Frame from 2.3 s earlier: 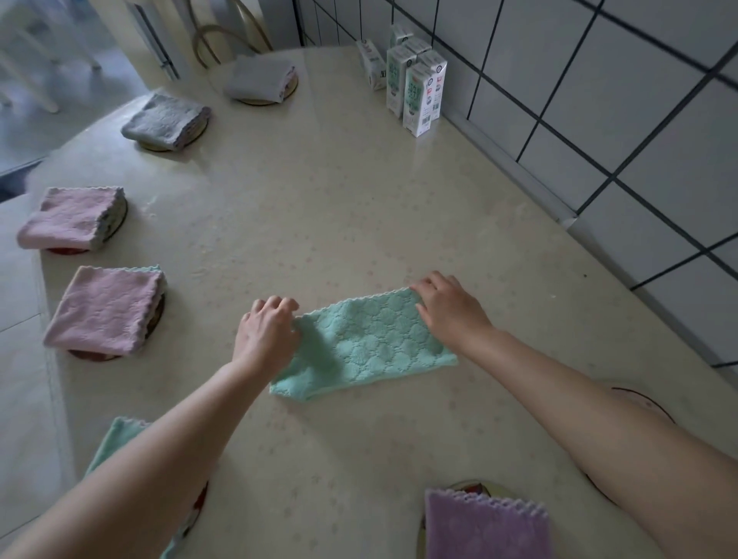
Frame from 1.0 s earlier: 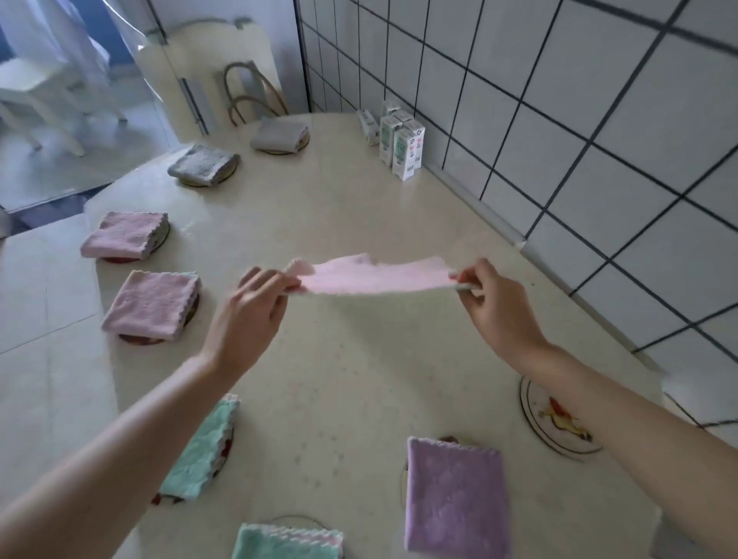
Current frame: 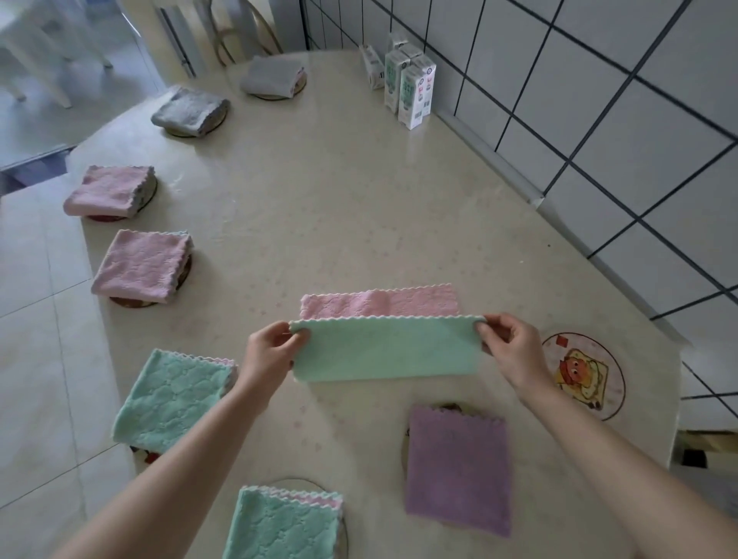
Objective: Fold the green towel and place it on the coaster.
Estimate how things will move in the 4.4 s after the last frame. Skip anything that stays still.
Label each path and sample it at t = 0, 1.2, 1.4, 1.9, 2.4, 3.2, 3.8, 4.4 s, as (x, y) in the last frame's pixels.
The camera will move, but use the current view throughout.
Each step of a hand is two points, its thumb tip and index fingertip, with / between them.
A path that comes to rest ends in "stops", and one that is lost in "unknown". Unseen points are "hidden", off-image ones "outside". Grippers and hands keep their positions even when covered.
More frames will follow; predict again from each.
green towel with pink backing: (385, 335) (383, 324) (381, 324) (380, 319) (381, 324) (352, 333) (359, 398) (349, 348)
left hand: (306, 333)/(307, 337) (309, 295)/(310, 304) (309, 291)/(307, 303) (378, 378)/(378, 342) (334, 400)/(336, 361) (361, 392)/(375, 356) (327, 430)/(340, 411) (321, 353)/(319, 374)
right hand: (476, 325)/(474, 323) (450, 283)/(454, 289) (450, 282)/(455, 290) (430, 360)/(411, 337) (483, 385)/(450, 357) (374, 385)/(365, 381) (414, 403)/(389, 395) (385, 349)/(401, 362)

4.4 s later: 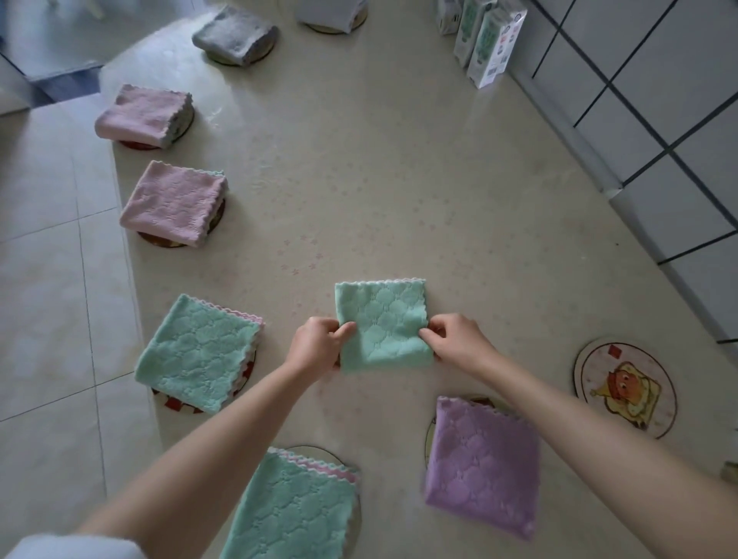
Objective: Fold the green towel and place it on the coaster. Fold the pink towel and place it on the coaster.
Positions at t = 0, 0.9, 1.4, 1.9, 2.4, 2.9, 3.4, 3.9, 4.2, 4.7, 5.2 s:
green towel with pink backing: (384, 324) (388, 323) (389, 323) (382, 330) (514, 339) (634, 389) (623, 390) (622, 385) (626, 387) (632, 391) (632, 391)
left hand: (353, 324)/(349, 346) (370, 333)/(365, 306) (363, 302)/(354, 278) (361, 306)/(347, 301) (482, 308)/(474, 304) (611, 337)/(608, 327) (591, 362)/(583, 358) (584, 378)/(577, 375) (586, 385)/(582, 386) (549, 376)/(550, 379) (439, 449)/(430, 432)
right hand: (423, 331)/(437, 347) (414, 304)/(432, 335) (431, 307)/(441, 337) (408, 334)/(415, 350) (560, 355)/(557, 357) (672, 430)/(664, 426) (665, 425)/(670, 427) (681, 408)/(678, 402) (691, 406)/(690, 398) (656, 434)/(665, 416) (533, 477)/(539, 466)

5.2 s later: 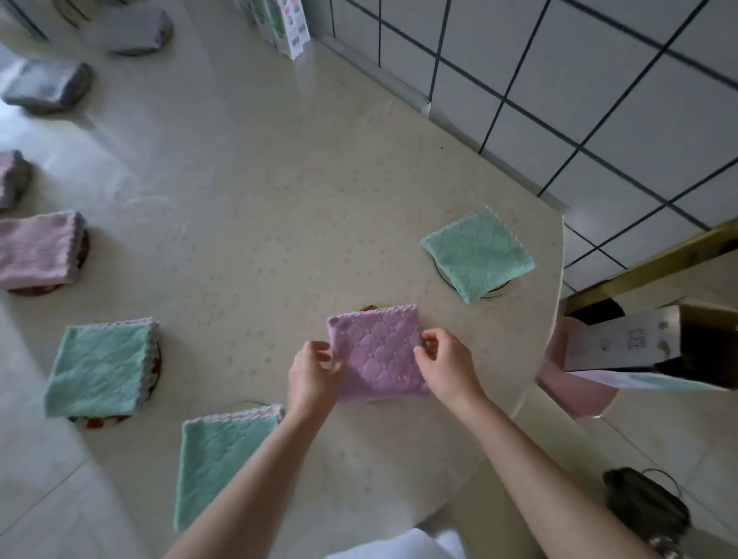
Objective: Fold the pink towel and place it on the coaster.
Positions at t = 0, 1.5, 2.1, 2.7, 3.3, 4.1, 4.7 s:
green towel with pink backing: (221, 463) (221, 463) (235, 467) (231, 469) (238, 467) (227, 467) (227, 467)
left hand: (339, 359)/(330, 351) (293, 425)/(292, 417) (194, 497)/(190, 488) (189, 478)/(190, 471) (210, 434)/(215, 427) (106, 409)/(118, 399) (47, 387)/(46, 385)
right hand: (417, 348)/(422, 339) (367, 397)/(363, 385) (268, 467)/(286, 461) (272, 484)/(284, 483) (251, 510)/(268, 515) (206, 493)/(227, 474) (126, 384)/(161, 376)

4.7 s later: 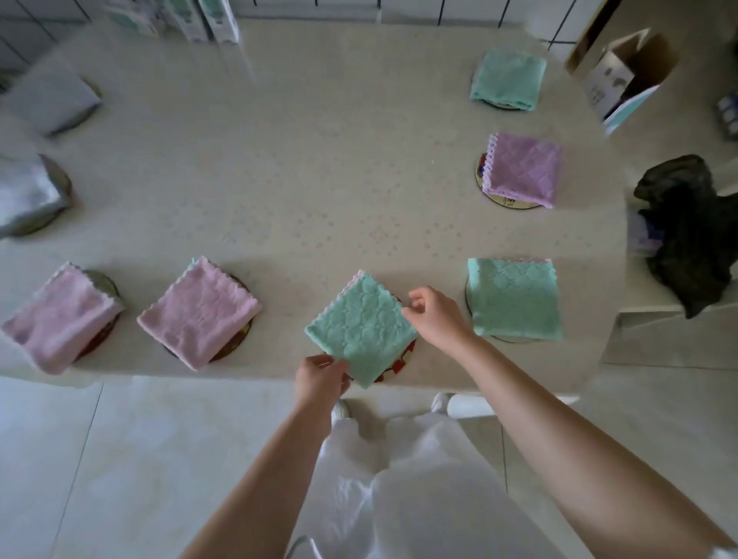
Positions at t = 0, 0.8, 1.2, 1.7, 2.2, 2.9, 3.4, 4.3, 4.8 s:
pink towel: (62, 317) (62, 317) (62, 317) (62, 317) (62, 317) (62, 317) (62, 317) (75, 317) (84, 320)
left hand: (343, 369)/(345, 365) (336, 334)/(332, 327) (326, 342)/(318, 340) (234, 343)/(236, 335) (171, 354)/(174, 352) (153, 321)/(159, 319) (156, 319)/(158, 318) (22, 335)/(17, 332) (29, 345)/(25, 351)
right hand: (404, 307)/(412, 293) (400, 346)/(404, 342) (399, 359)/(407, 359) (354, 314)/(354, 305) (238, 298)/(255, 285) (228, 335)/(238, 327) (224, 353)/(229, 351) (96, 296)/(106, 287) (88, 289)/(107, 289)

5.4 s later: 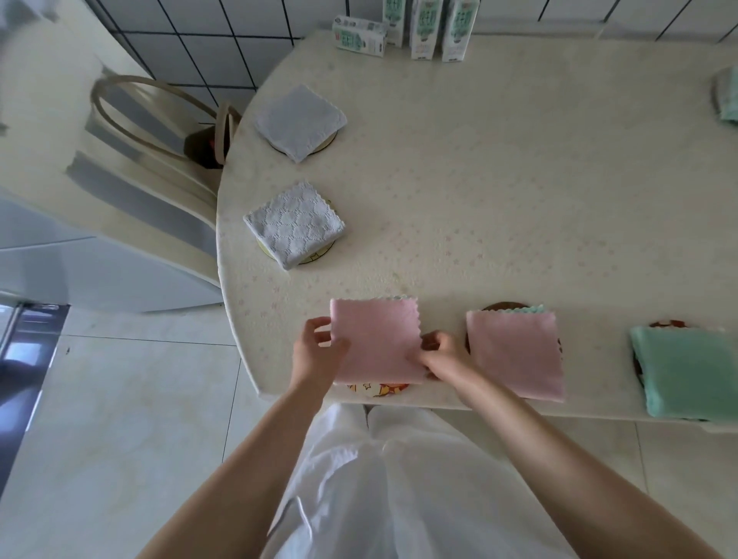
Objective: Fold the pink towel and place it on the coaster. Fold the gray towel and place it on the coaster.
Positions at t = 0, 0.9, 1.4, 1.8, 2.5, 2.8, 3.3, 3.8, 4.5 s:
pink towel: (376, 340) (386, 355) (386, 355) (386, 355) (386, 355) (386, 355) (386, 355) hidden hidden
left hand: (343, 338)/(333, 320) (289, 308)/(289, 300) (272, 261)/(276, 259) (276, 233)/(277, 243) (262, 228)/(260, 224) (262, 200)/(256, 191) (291, 156)/(286, 154) (285, 127)/(281, 135) (278, 121)/(266, 116)
right hand: (410, 352)/(416, 344) (387, 274)/(387, 268) (331, 220)/(338, 218) (323, 206)/(330, 212) (325, 242)/(329, 241) (351, 199)/(348, 203) (339, 118)/(349, 114) (331, 116)/(330, 123) (326, 132)/(328, 131)

